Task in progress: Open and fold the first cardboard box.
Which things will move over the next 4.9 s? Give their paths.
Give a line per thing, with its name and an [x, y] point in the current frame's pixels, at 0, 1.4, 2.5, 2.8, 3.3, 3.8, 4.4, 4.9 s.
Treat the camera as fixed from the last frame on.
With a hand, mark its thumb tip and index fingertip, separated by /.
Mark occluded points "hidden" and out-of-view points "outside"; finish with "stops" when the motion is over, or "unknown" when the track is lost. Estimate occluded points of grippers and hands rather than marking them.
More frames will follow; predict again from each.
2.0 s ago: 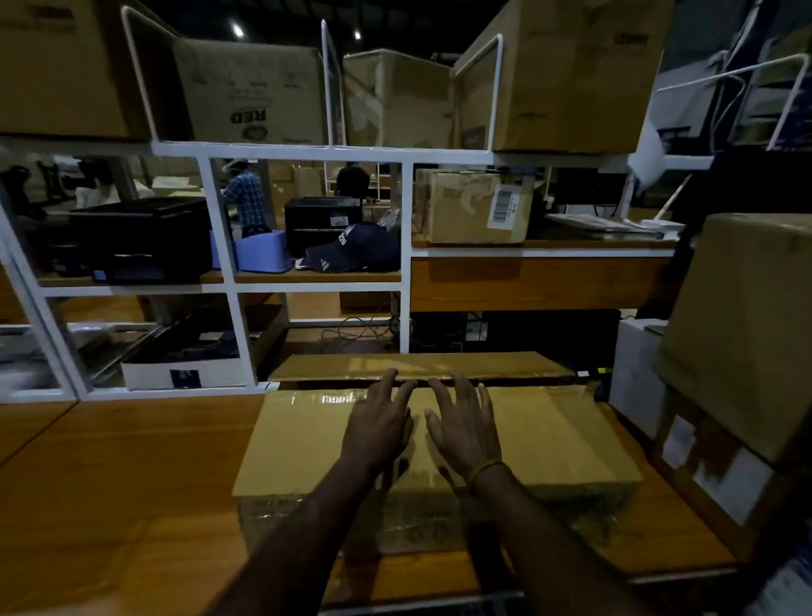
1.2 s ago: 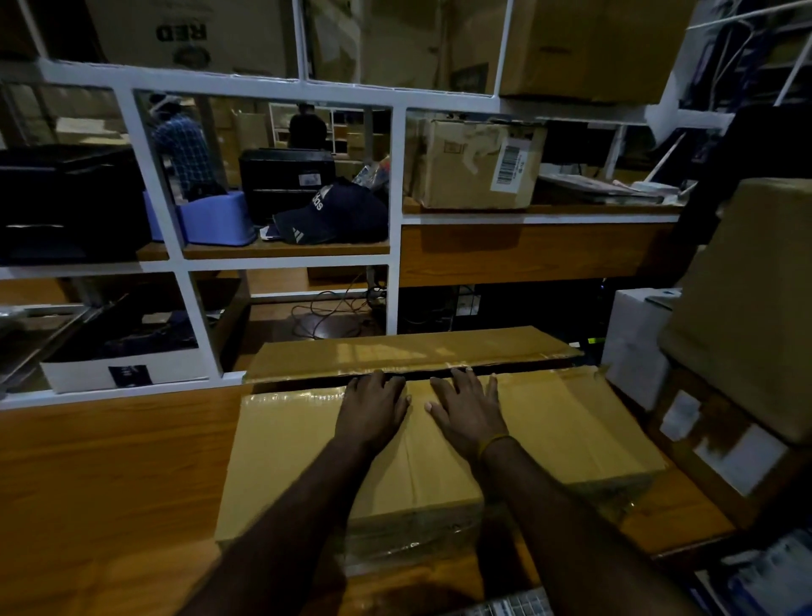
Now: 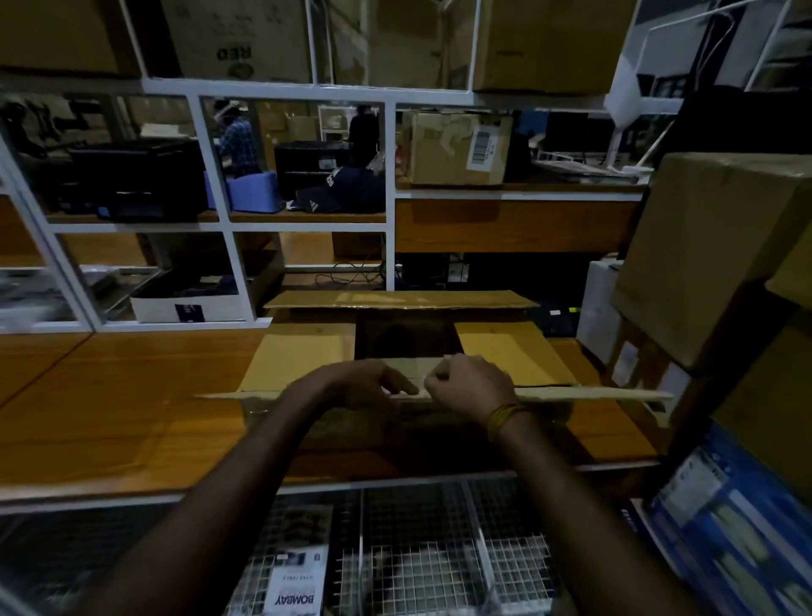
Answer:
large brown cardboard box: [409, 368] [407, 404] [409, 434] [401, 417] [400, 379] [398, 393] [407, 398] [402, 402]
left hand: [400, 411]/[415, 388] [378, 451]/[389, 433] [390, 415]/[378, 368] [387, 364]/[379, 315] [381, 334]/[384, 292] [382, 336]/[382, 320] [381, 340]/[383, 313] [445, 363]/[461, 333]
right hand: [433, 374]/[437, 391] [432, 450]/[431, 438] [414, 398]/[425, 360] [415, 359]/[427, 315] [416, 329]/[418, 298] [424, 344]/[420, 327] [423, 357]/[421, 323] [454, 388]/[462, 348]

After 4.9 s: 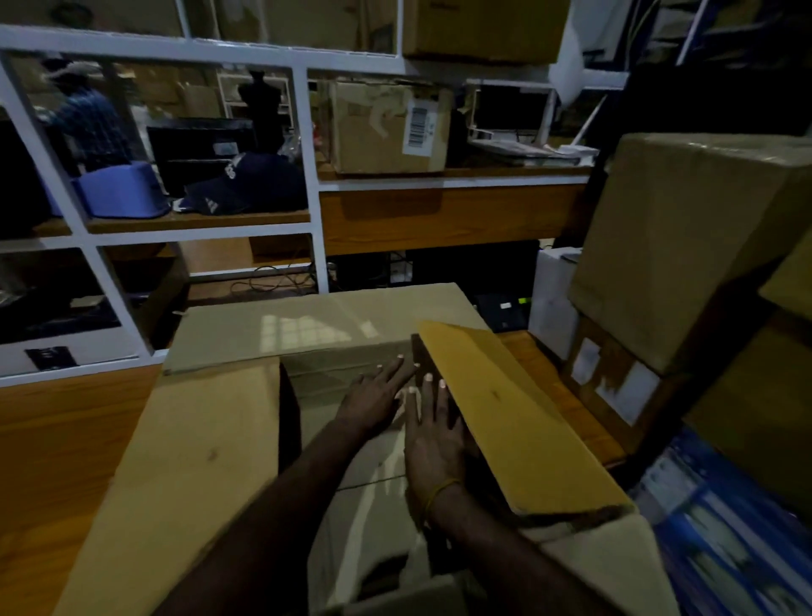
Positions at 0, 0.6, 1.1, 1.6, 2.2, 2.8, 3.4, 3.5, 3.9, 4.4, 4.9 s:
large brown cardboard box: [355, 457] [363, 463] [369, 464] [333, 452] [335, 455] [333, 498] [346, 500] [338, 497] [301, 498] [274, 491] [275, 485]
left hand: [402, 397]/[417, 358] [547, 434]/[587, 384] [554, 456]/[602, 414] [517, 444]/[538, 425] [518, 445]/[539, 423] [447, 517]/[434, 497] [264, 583]/[239, 552] [232, 593]/[204, 556] [102, 612]/[77, 560] outside outside
right hand: [417, 429]/[422, 381] [558, 494]/[594, 421] [565, 484]/[590, 441] [559, 468]/[552, 456] [545, 473]/[552, 457] [480, 533]/[466, 505] [306, 529]/[304, 478] [268, 529]/[251, 472] [111, 526]/[32, 490] [45, 561]/outside [43, 558]/[0, 534]

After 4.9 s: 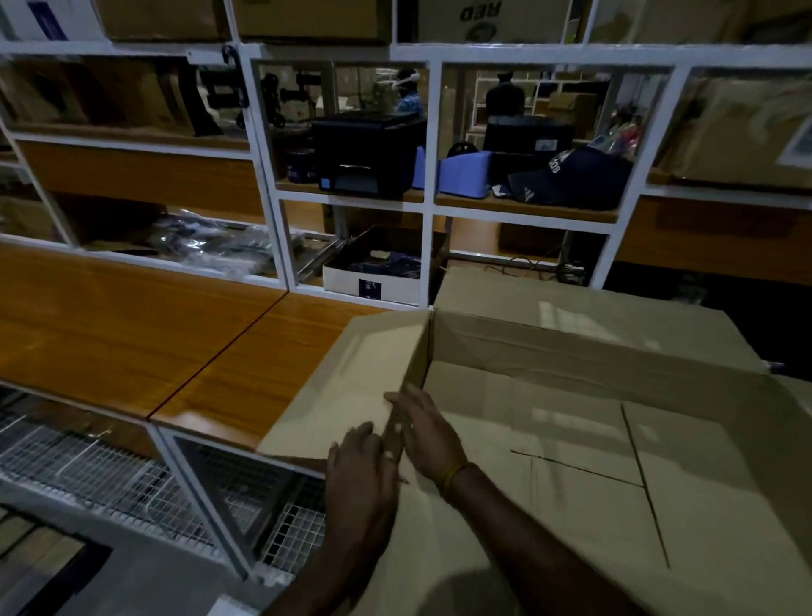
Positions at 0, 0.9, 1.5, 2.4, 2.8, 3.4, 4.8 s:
large brown cardboard box: [590, 457] [635, 539] outside outside outside outside [87, 490]
left hand: [387, 451]/[387, 438] [355, 477]/[392, 468] [370, 542]/[410, 533] [321, 544]/[342, 528] outside outside outside/[102, 606]
right hand: [405, 426]/[387, 397] [364, 520]/[384, 491] outside/[414, 579] outside outside outside outside

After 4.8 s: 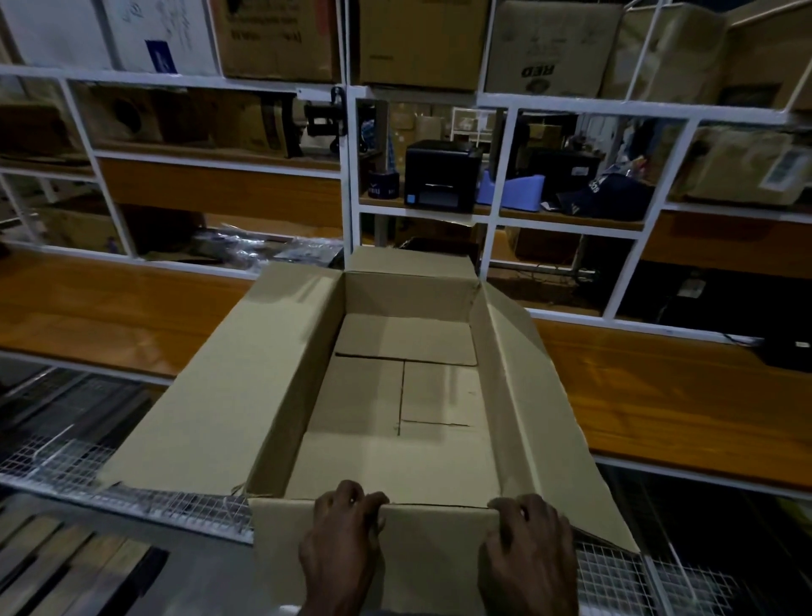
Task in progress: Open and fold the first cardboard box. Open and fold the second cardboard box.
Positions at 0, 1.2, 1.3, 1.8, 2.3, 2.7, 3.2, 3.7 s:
large brown cardboard box: [393, 400] [393, 394] [396, 390] [396, 368] [396, 357] [384, 363] [420, 350] [420, 350]
left hand: [383, 509]/[391, 488] [371, 532]/[386, 500] [372, 527]/[387, 489] [370, 478]/[379, 425] [366, 448]/[376, 398] [414, 433]/[426, 402] [712, 513]/[730, 476] outside
right hand: [487, 536]/[488, 511] [468, 593]/[428, 513] [465, 574]/[424, 497] [449, 498]/[409, 435] [433, 461]/[401, 391] [446, 440]/[444, 404] [756, 523]/[766, 481] outside

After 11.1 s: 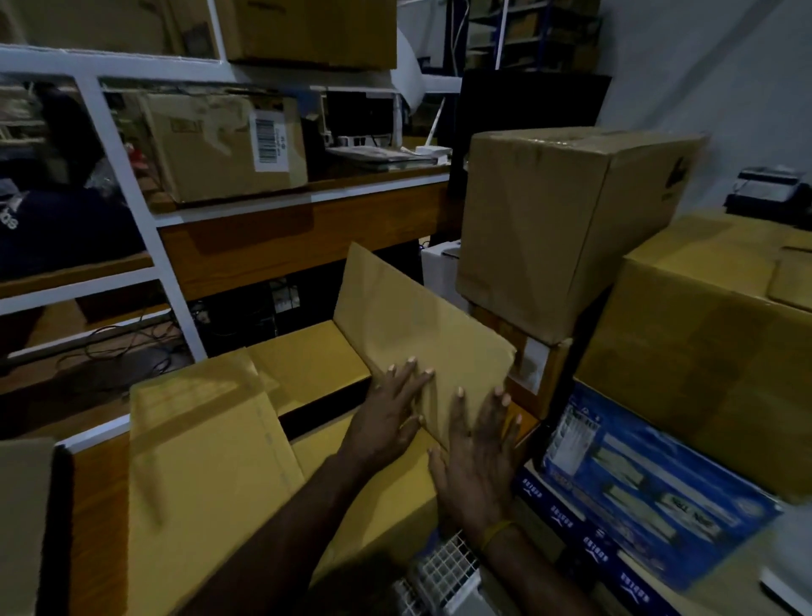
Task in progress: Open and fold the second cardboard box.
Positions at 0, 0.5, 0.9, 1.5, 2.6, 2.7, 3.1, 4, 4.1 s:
yellow cardboard box with blue logo: [311, 445] [311, 461] [322, 464] [336, 454] [273, 486] [273, 489] [268, 483] [251, 526] [253, 533]
left hand: [424, 425]/[429, 376] [424, 429]/[424, 411] [409, 418]/[407, 393] [333, 527]/[312, 493] outside outside outside [161, 541]/[121, 454] [148, 542]/[116, 467]
right hand: [436, 450]/[467, 394] [438, 437]/[436, 426] [423, 447]/[427, 416] [306, 515]/[271, 447] outside outside outside [217, 478]/[200, 427] [241, 467]/[224, 425]

